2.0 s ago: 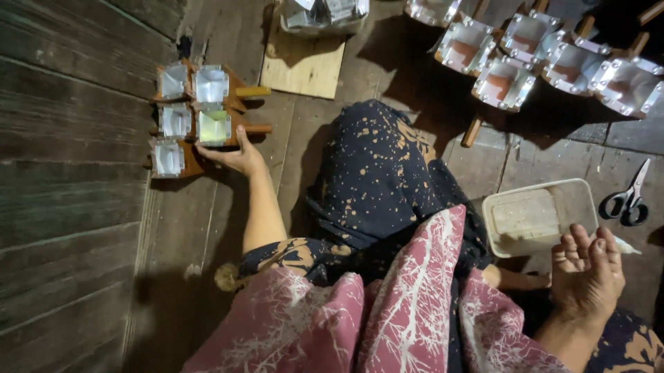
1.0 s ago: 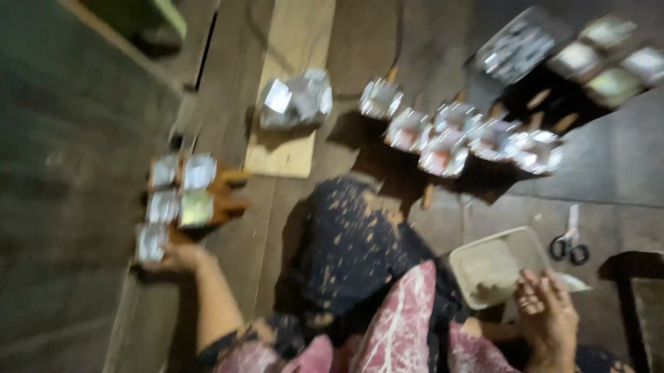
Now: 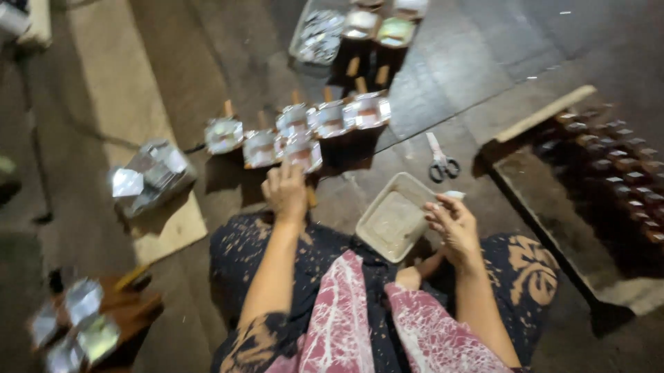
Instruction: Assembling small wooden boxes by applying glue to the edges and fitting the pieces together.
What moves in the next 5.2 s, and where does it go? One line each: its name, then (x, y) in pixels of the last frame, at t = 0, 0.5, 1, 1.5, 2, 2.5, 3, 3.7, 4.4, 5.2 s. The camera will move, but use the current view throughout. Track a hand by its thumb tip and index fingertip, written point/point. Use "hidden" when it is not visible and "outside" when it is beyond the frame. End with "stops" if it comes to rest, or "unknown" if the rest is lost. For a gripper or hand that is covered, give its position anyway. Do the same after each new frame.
wooden box with metal lining and handle: (301, 156) (395, 203) (415, 204) (399, 218) (399, 227) (385, 219) (381, 210) (365, 200) (368, 198) (370, 199)
small white glue bottle: (453, 197) (453, 197) (453, 197) (453, 197) (453, 197) (453, 197) (456, 199) (406, 251) (389, 247) (389, 248)
left hand: (302, 180)/(301, 172) (366, 222)/(366, 210) (365, 233)/(328, 196) (410, 266)/(366, 189) (407, 261)/(370, 196) (398, 249)/(363, 193) (386, 235)/(362, 203) (371, 222)/(355, 201) (377, 231)/(365, 204) (378, 235)/(371, 208)
right hand: (432, 205)/(438, 196) (427, 201)/(421, 192) (399, 217)/(432, 185) (430, 209)/(420, 203) (429, 215)/(410, 194) (418, 212)/(410, 195) (449, 200)/(473, 187) (404, 258)/(410, 243) (396, 254)/(396, 241) (395, 259)/(393, 243)

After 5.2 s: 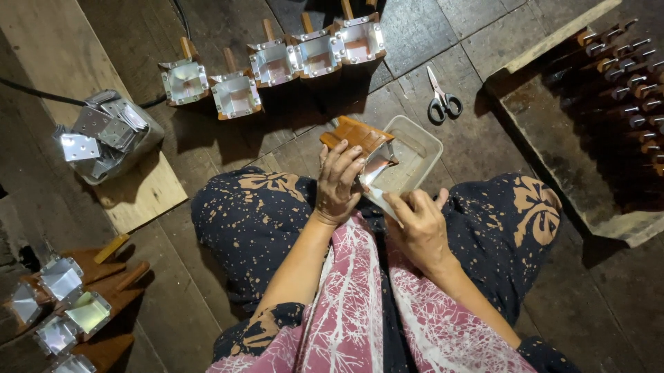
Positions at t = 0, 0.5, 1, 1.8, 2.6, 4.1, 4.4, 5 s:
wooden box with metal lining and handle: (363, 149) (366, 156) (369, 156) (369, 189) (370, 206) (361, 193) stops
small white glue bottle: (384, 201) (422, 186) (418, 189) (424, 169) (392, 183) (406, 182) stops
left hand: (373, 188)/(363, 159) (363, 178)/(357, 158) (377, 186)/(368, 164) (367, 212)/(356, 155) (362, 212)/(369, 171) (360, 208)/(354, 156) (361, 208)/(355, 156) (366, 215)/(357, 159)
right hand: (391, 211)/(388, 195) (422, 192)/(426, 179) (416, 195)/(418, 182) (432, 173)/(428, 161) (412, 180)/(396, 174) (413, 183)/(409, 177) (412, 182)/(407, 175) (421, 180)/(412, 176)

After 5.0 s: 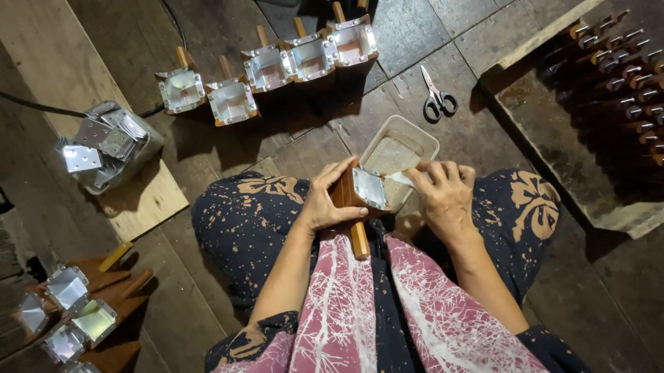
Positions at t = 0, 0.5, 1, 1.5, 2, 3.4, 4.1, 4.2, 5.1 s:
wooden box with metal lining and handle: (360, 191) (361, 188) (354, 181) (357, 183) (360, 181) (254, 158) (148, 311) (146, 321) (117, 352)
small white glue bottle: (405, 178) (405, 177) (402, 185) (399, 184) (403, 173) (440, 154) (455, 144) stops
left hand: (364, 215)/(353, 159) (368, 214)/(353, 157) (357, 204)/(347, 158) (363, 205)/(353, 160) (360, 202)/(347, 149) (284, 182)/(223, 145) (174, 296)/(143, 330) (173, 305)/(143, 342) outside
right hand: (418, 177)/(408, 174) (414, 180)/(411, 171) (409, 186)/(406, 178) (409, 185)/(405, 179) (408, 177)/(406, 165) (437, 157)/(444, 146) (448, 150)/(456, 139) stops

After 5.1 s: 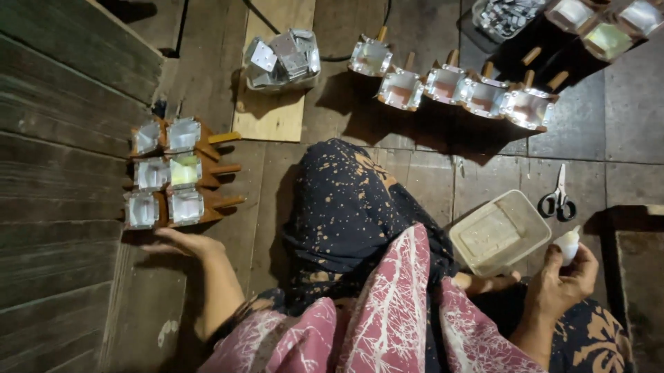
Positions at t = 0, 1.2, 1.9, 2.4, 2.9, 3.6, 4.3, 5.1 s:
wooden box with metal lining and handle: (400, 90) (400, 90) (400, 90) (400, 90) (400, 90) (400, 90) (397, 120) (506, 244)
small white glue bottle: (566, 247) (566, 244) (560, 243) (563, 248) (563, 245) (578, 240) (552, 247) (614, 258)
left hand: (159, 229)/(147, 246) (180, 206)/(158, 168) (170, 194)/(165, 177) (190, 139)/(158, 125) (184, 149)/(171, 132) (415, 119)/(370, 88) (402, 142)/(370, 113) (509, 214)/(505, 245)
right hand: (558, 247)/(572, 244) (556, 245)/(573, 241) (547, 247)/(564, 241) (553, 250)/(570, 246) (551, 250)/(566, 245) (568, 242)/(586, 241) (546, 251)/(571, 250) outside

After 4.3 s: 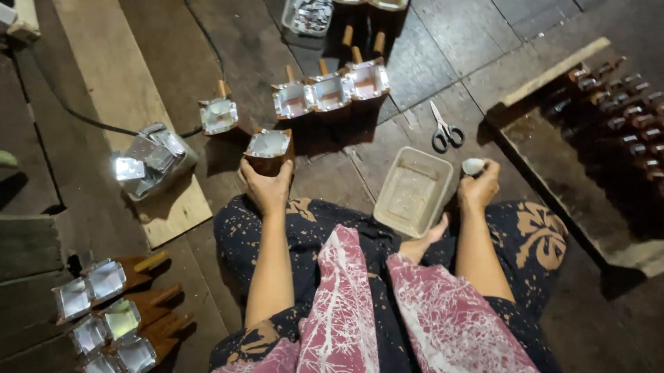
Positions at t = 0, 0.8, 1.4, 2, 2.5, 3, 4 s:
wooden box with metal lining and handle: (270, 151) (409, 202) (403, 194) (400, 192) (397, 196) (416, 194) (385, 185)
left hand: (288, 165)/(246, 158) (394, 177)/(417, 199) (389, 186)/(388, 186) (418, 221)/(371, 181) (423, 223)/(374, 176) (410, 225)/(397, 170) (374, 199)/(378, 188)
right hand: (470, 174)/(485, 161) (498, 168)/(494, 116) (446, 185)/(446, 144) (434, 190)/(435, 167) (432, 191)/(420, 169) (432, 182)/(421, 177) (450, 171)/(480, 159)

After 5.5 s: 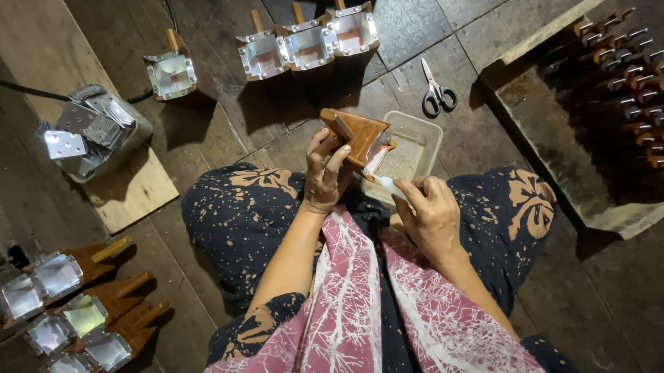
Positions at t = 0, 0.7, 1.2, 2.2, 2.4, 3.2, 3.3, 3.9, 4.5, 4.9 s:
wooden box with metal lining and handle: (362, 143) (364, 145) (367, 151) (374, 157) (374, 158) (356, 185) (360, 187) (353, 186) stops
small white glue bottle: (392, 186) (392, 188) (425, 173) (421, 175) (422, 175) (417, 157) (405, 161) (386, 156) (386, 158) (394, 157)
left hand: (350, 158)/(348, 145) (356, 159)/(352, 146) (361, 165)/(350, 147) (366, 172)/(362, 155) (367, 173)/(363, 155) (342, 195)/(351, 150) stops
right hand: (398, 193)/(399, 183) (402, 197)/(398, 185) (427, 181)/(430, 168) (424, 182)/(426, 170) (424, 182)/(427, 170) (419, 162)/(420, 150) (414, 164)/(412, 154) (397, 156)/(392, 149) (401, 154)/(396, 154) (412, 158)/(405, 152)

